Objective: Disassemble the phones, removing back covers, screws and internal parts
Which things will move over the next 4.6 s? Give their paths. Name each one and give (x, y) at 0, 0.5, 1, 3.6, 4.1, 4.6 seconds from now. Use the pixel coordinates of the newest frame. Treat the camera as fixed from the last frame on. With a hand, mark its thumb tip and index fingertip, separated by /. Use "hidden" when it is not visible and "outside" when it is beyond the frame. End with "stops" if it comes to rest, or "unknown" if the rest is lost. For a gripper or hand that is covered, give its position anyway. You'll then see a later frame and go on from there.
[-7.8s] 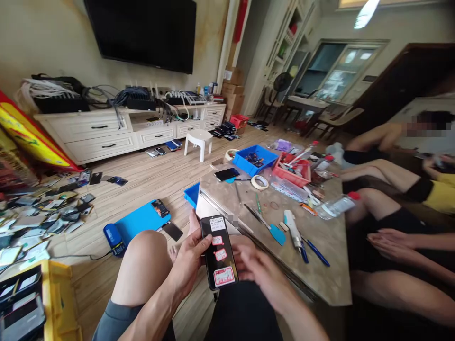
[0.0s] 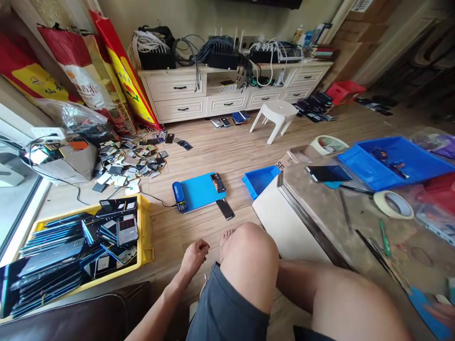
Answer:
opened black phone with exposed internals: (218, 182) (218, 182) (218, 182) hidden (232, 244) (228, 242)
blue plastic pry tool: (427, 311) hidden hidden hidden hidden (240, 239)
left hand: (208, 246)/(210, 249) (230, 207)/(223, 207) (222, 202)/(218, 202) unknown

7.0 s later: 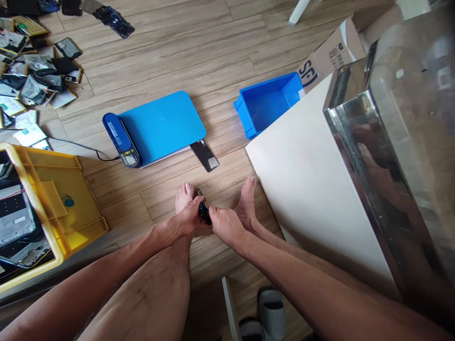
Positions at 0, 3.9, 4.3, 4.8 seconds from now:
right hand: (212, 215)/(210, 211) (207, 217)/(206, 224) (209, 218)/(205, 225) (207, 218)/(202, 213)

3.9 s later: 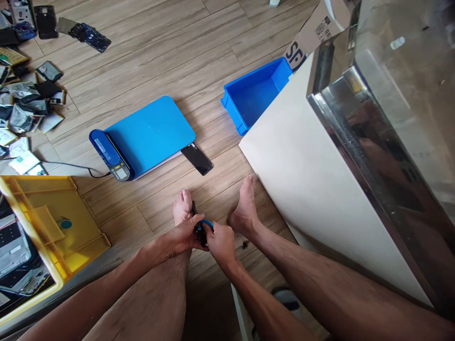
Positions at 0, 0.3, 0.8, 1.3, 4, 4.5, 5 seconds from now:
blue plastic pry tool: (208, 224) (210, 225) (205, 222) (191, 214) (202, 209) stops
right hand: (206, 223)/(206, 230) (208, 223)/(205, 231) (205, 225)/(200, 219) (197, 217)/(194, 207) (204, 208)/(202, 218) (201, 203)/(201, 216) (203, 203)/(202, 216)

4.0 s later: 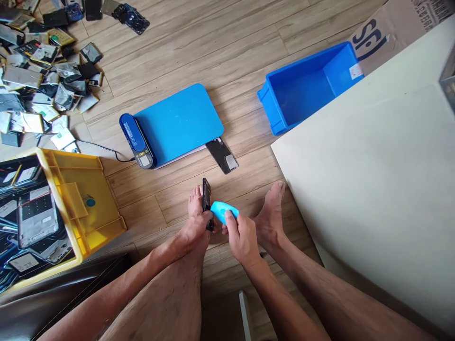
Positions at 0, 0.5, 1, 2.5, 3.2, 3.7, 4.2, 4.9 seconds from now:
blue plastic pry tool: (225, 212) (224, 206) (224, 208) (224, 207) (221, 202) (221, 195) (219, 198) (227, 195)
right hand: (228, 212)/(222, 221) (224, 205)/(222, 219) (226, 206)/(223, 220) (222, 211)/(225, 217) (220, 206)/(221, 211) (216, 199)/(220, 199) (214, 191)/(219, 191) (224, 199)/(219, 198)

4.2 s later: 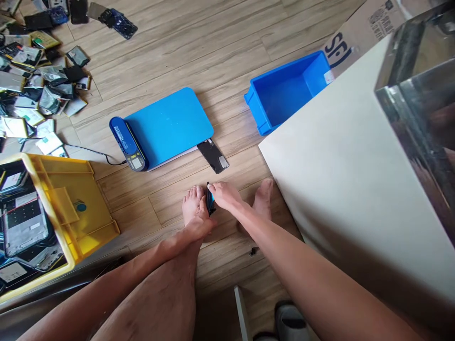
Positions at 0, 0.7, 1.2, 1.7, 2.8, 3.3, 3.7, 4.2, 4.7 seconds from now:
opened black phone with exposed internals: (209, 199) (212, 199) (209, 202) (205, 205) (193, 185) (190, 185) (185, 183) (184, 187) (177, 184)
blue plastic pry tool: (211, 197) (218, 193) (220, 194) (227, 200) (222, 187) (213, 188) (210, 187) (213, 182) (217, 201)
flat black phone battery: hidden hidden hidden (220, 204) (215, 194) (210, 199) (206, 196) (204, 187) (199, 183)
right hand: (206, 191)/(211, 190) (215, 197)/(211, 197) (212, 194)/(211, 196) (224, 197)/(223, 200) (219, 186)/(218, 183) (204, 191)/(207, 195) (206, 188)/(206, 189) (211, 180)/(213, 179) (207, 180)/(207, 182)

